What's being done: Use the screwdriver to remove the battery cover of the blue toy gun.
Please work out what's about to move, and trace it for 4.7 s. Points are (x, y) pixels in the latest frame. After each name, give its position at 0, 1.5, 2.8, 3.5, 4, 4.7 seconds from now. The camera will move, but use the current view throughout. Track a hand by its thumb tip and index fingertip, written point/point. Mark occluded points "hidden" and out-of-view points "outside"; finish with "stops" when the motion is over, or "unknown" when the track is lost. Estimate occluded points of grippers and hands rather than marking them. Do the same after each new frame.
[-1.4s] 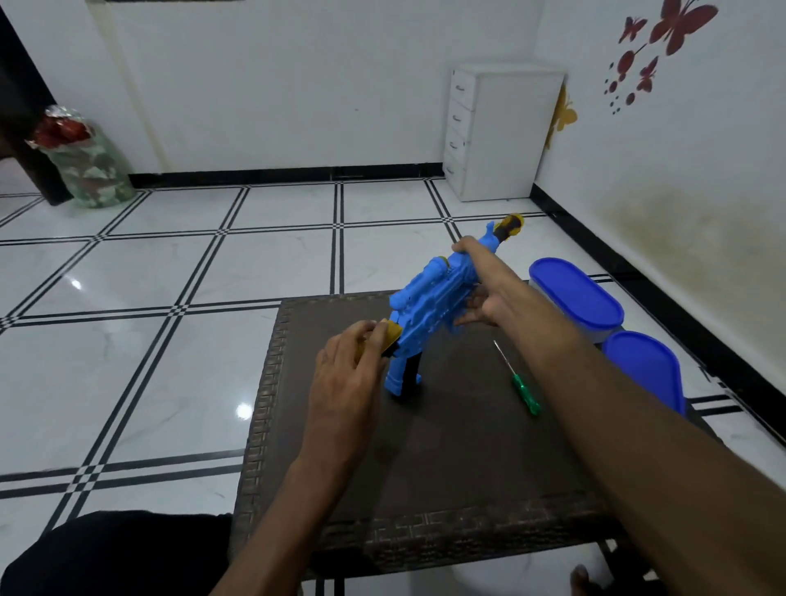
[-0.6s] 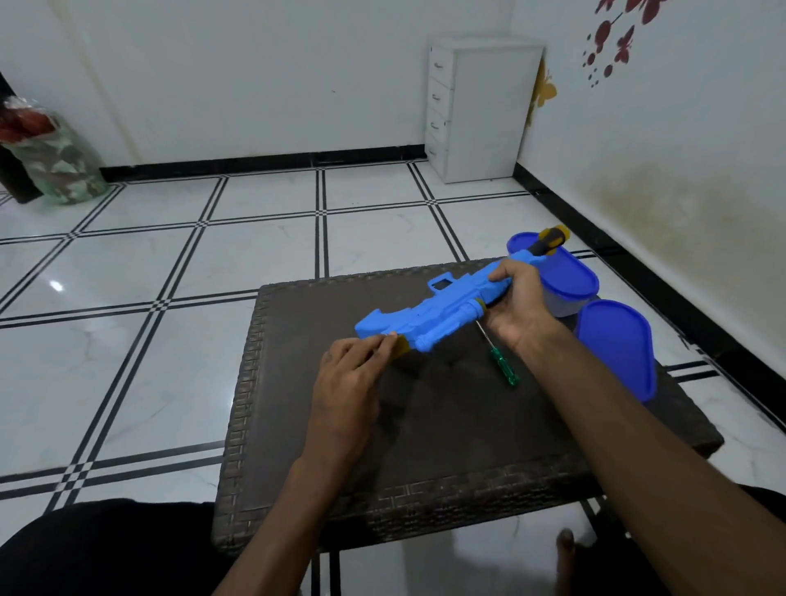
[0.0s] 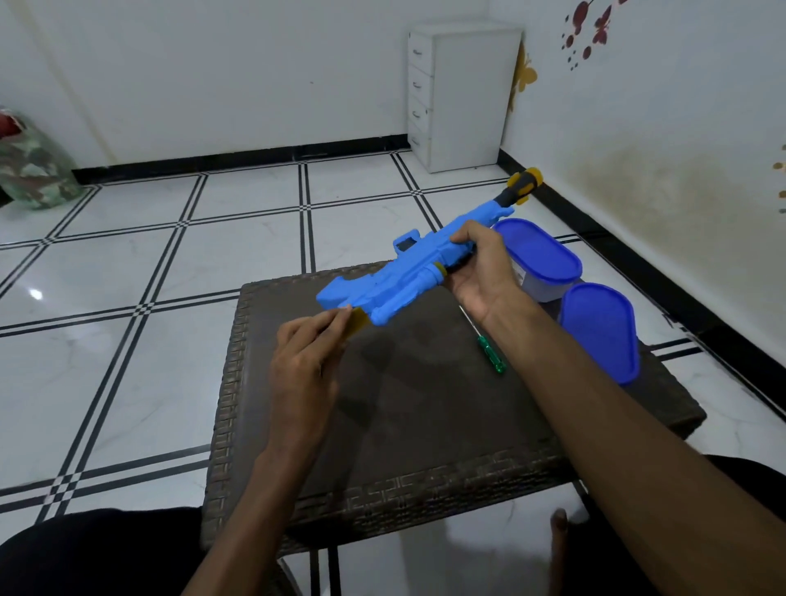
blue toy gun: (408, 273) (374, 315) (373, 322) stops
green-handled screwdriver: (488, 349) hidden (463, 312) (427, 347) (404, 352) (408, 347)
left hand: (339, 342)/(342, 309) (315, 357)/(329, 341) (404, 390)/(351, 338) stops
right hand: (445, 242)/(450, 237) (418, 306)/(421, 291) (470, 294)/(470, 286) (425, 337)/(421, 321) (407, 349)/(386, 331) (394, 354)/(386, 336)

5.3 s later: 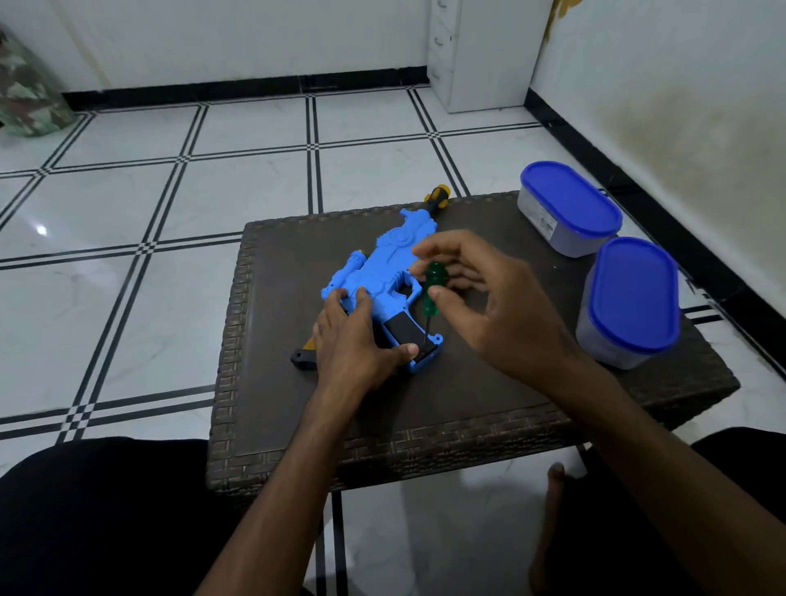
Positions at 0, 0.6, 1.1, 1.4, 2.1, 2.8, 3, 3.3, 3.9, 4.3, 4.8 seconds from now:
right hand: (436, 291)/(416, 257) (432, 300)/(417, 278) (422, 298)/(410, 276) (436, 297)/(411, 263) (443, 288)/(419, 266) (441, 294)/(415, 269) (410, 310)/(409, 282) (426, 302)/(419, 269) (429, 299)/(410, 273) (429, 296)/(419, 271) (423, 295)/(412, 276)

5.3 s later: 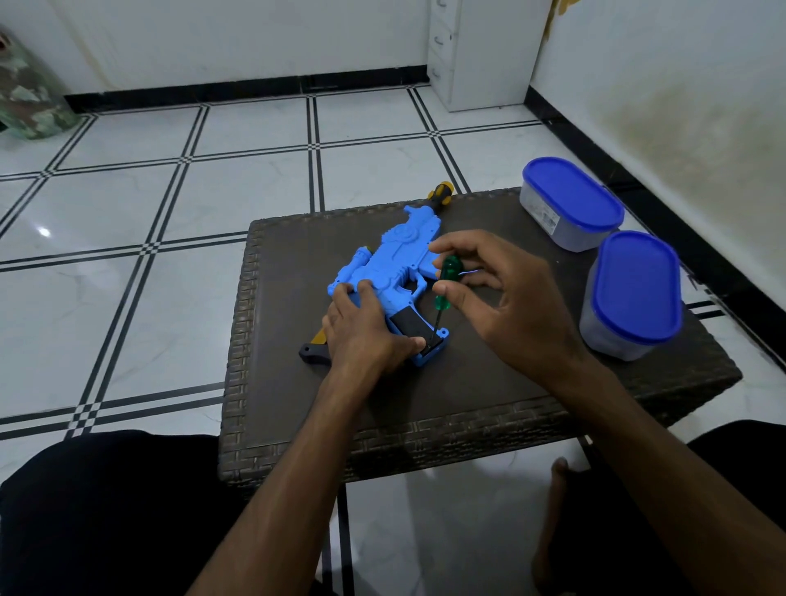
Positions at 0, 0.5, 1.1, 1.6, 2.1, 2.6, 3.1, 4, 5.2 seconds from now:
blue toy gun: (391, 263) (390, 264) (389, 266) (389, 263) (407, 221) (426, 213) (446, 247) (429, 244) (412, 211)
green-handled screwdriver: (446, 285) (458, 279) (495, 293) (504, 291) stops
black battery cover: (414, 327) (414, 327) (414, 327) (414, 327) (403, 315) (394, 292) hidden hidden (429, 309)
left hand: (425, 335)/(368, 278) (426, 336)/(368, 280) (377, 319)/(342, 299) (371, 316)/(344, 298) (361, 293)/(341, 254) (363, 280)/(348, 239) (380, 291)/(382, 278) (359, 293)/(367, 278) (360, 277)/(353, 253)
right hand: (440, 282)/(433, 245) (453, 271)/(455, 241) (501, 299)/(481, 290) (479, 287)/(476, 267) (450, 117)/(444, 180) (458, 135)/(465, 166) (498, 203)/(501, 209) (480, 196)/(486, 199) (442, 166)/(449, 160)

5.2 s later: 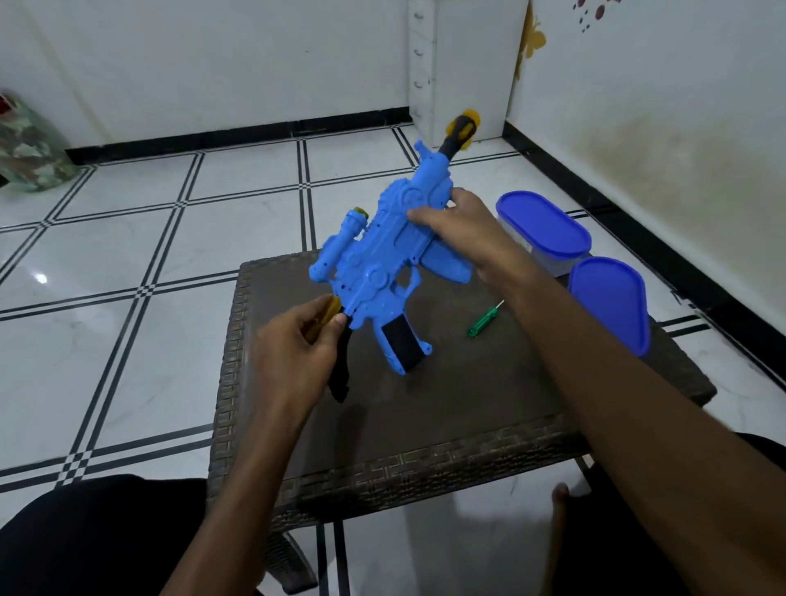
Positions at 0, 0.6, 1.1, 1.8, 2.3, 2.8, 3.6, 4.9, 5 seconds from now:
blue toy gun: (387, 249) (392, 328) stops
black battery cover: (403, 343) (424, 403) (424, 403) (423, 411) (420, 410) (417, 410) (410, 404) (457, 369) (458, 365)
left hand: (341, 314)/(333, 291) (365, 373)/(364, 377) (351, 373)/(345, 373) (391, 383)/(388, 347) (392, 386)/(387, 348) (392, 386)/(387, 348) (390, 386)/(387, 352) (384, 397)/(385, 344) (381, 393)/(383, 345)
right hand: (412, 208)/(419, 202) (413, 300)/(436, 305) (403, 308)/(424, 304) (441, 451)/(412, 396) (444, 433)/(417, 401) (442, 430)/(417, 400) (443, 418)/(417, 404) (483, 395)/(460, 371) (484, 393)/(461, 371)

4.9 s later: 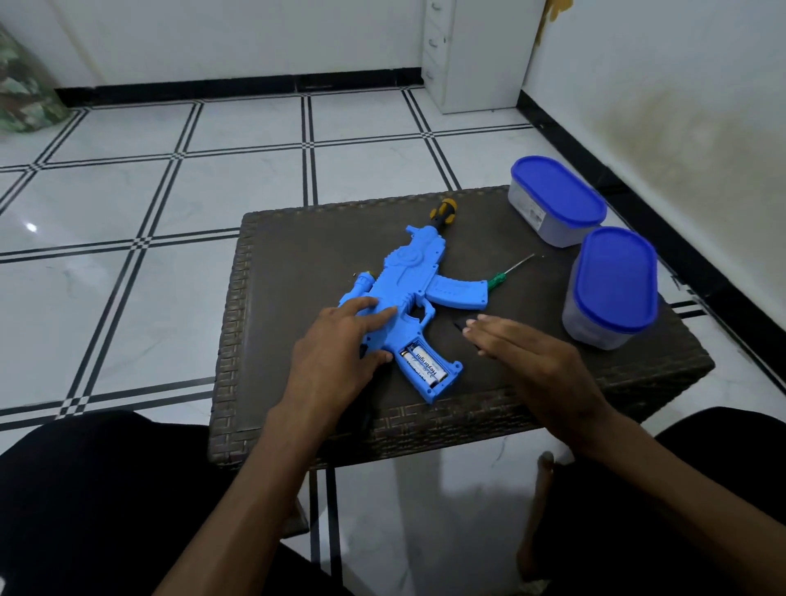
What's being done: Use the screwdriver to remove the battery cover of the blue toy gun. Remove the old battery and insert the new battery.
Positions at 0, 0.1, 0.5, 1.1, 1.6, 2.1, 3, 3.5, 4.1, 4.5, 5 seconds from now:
blue toy gun: (400, 289) (399, 288) (384, 293) (376, 302) (374, 294) (375, 292) (358, 274) (360, 271) (358, 268) (356, 267) (350, 265)
green-handled screwdriver: (501, 278) (501, 278) (501, 278) (501, 278) (501, 278) (501, 278) (501, 278) (493, 278) (421, 239) (411, 255) (411, 263)
tiny metal screw: (355, 273) (355, 273) (355, 273) (355, 273) (354, 276) (352, 274) (450, 294) (506, 306) hidden hidden hidden
left hand: (388, 351)/(392, 299) (386, 347)/(390, 300) (371, 355)/(372, 314) (377, 358)/(373, 312) (376, 355)/(371, 309) (375, 352)/(369, 310) (357, 336)/(345, 296) (365, 325)/(345, 293) (384, 349)/(381, 313) (389, 354)/(391, 321) (394, 348)/(385, 314)
right hand: (489, 352)/(468, 328) (489, 352)/(467, 329) (468, 362)/(453, 339) (360, 250)/(354, 253) (353, 274)/(354, 269) (358, 270)/(366, 264) (506, 297)/(507, 294) (494, 287)/(478, 272) (434, 266)/(426, 232) (423, 281)/(423, 255) (421, 283)/(419, 256)

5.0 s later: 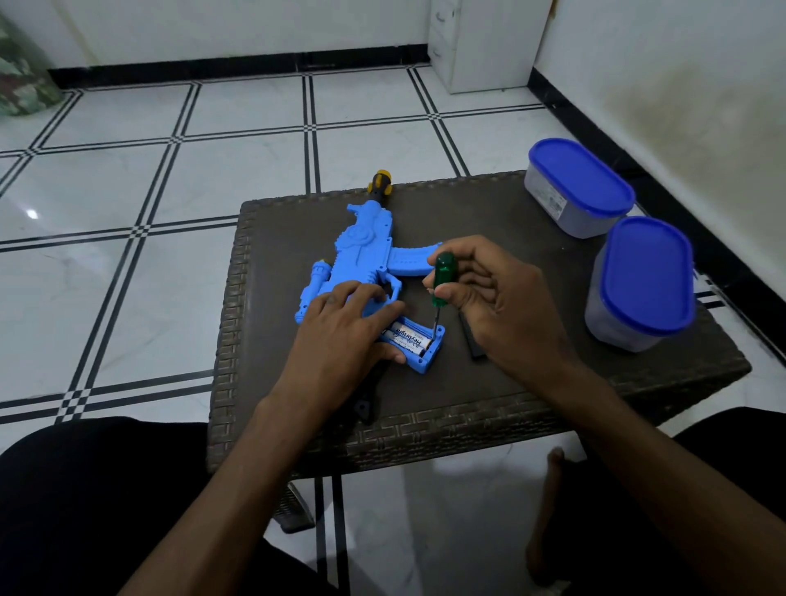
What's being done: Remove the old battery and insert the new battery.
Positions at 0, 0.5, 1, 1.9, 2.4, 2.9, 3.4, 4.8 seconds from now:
green-handled screwdriver: (442, 283) (452, 282) (547, 325) (522, 328) (478, 309) (531, 327) (563, 345) (532, 341)
right hand: (435, 283)/(434, 253) (440, 285)/(435, 259) (512, 303)/(517, 289) (489, 289)/(485, 271) (460, 279)/(449, 263) (498, 291)/(498, 278) (516, 303)/(521, 287) (508, 297)/(514, 285)

